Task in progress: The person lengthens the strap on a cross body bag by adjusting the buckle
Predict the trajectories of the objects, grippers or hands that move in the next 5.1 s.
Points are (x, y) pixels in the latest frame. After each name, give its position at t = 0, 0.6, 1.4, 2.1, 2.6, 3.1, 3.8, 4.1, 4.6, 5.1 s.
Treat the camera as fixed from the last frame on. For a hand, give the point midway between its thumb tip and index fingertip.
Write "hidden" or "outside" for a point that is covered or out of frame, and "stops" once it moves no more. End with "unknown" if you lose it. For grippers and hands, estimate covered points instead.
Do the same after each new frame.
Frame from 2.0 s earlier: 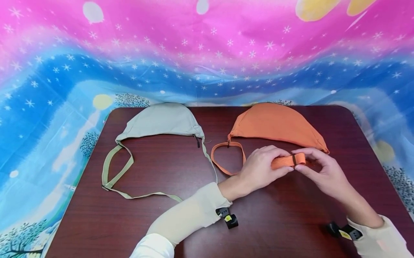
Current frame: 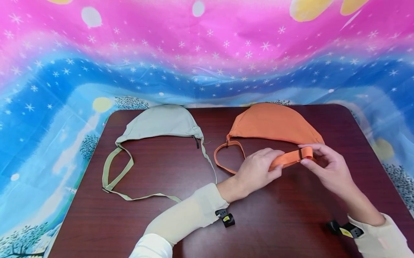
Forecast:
right hand: (304, 154) (300, 157) (302, 155) (299, 158) (303, 157) (304, 155) (295, 157) stops

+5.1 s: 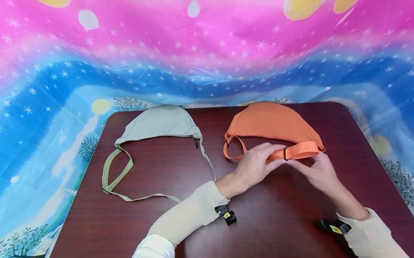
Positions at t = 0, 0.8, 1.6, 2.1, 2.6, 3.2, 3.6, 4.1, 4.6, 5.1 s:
left hand: (288, 154) (289, 156) (289, 158) (286, 159) (278, 158) (268, 156) (266, 156) (267, 155) stops
right hand: (293, 155) (303, 151) (296, 157) (301, 158) (307, 157) (313, 155) (316, 154) (311, 156) (299, 158) (279, 154)

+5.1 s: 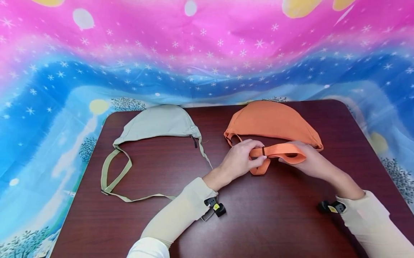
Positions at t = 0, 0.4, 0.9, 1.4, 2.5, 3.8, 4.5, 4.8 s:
left hand: (267, 153) (267, 152) (265, 150) (260, 146) (254, 143) (265, 145) stops
right hand: (278, 154) (283, 150) (296, 153) (316, 154) (348, 156) (276, 144) (267, 145) (267, 144)

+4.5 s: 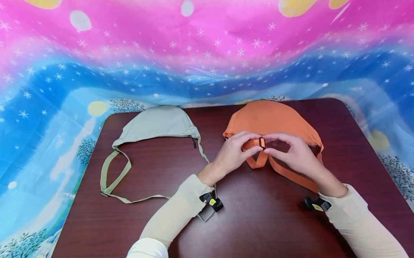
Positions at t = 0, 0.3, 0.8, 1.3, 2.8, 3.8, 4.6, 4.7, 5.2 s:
left hand: (264, 144) (263, 144) (253, 143) (252, 142) (256, 143) (253, 144) (255, 145) (256, 145) (251, 143)

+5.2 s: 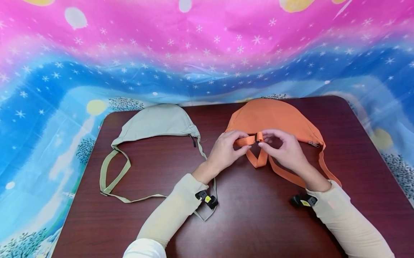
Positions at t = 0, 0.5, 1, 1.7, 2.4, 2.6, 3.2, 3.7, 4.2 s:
left hand: (251, 142) (253, 141) (252, 143) (247, 142) (248, 141) (249, 141) (242, 145) (244, 142) (244, 140)
right hand: (262, 139) (259, 141) (258, 141) (258, 140) (256, 140) (256, 140) (252, 142) (251, 142) (249, 145)

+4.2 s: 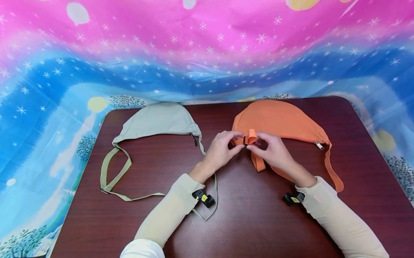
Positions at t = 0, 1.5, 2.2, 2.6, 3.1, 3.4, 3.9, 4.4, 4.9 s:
left hand: (246, 140) (247, 142) (248, 144) (244, 142) (244, 142) (244, 144) (244, 151) (246, 159) (235, 135)
right hand: (251, 145) (269, 152) (275, 153) (290, 157) (308, 164) (308, 166) (308, 173) (296, 184) (274, 182)

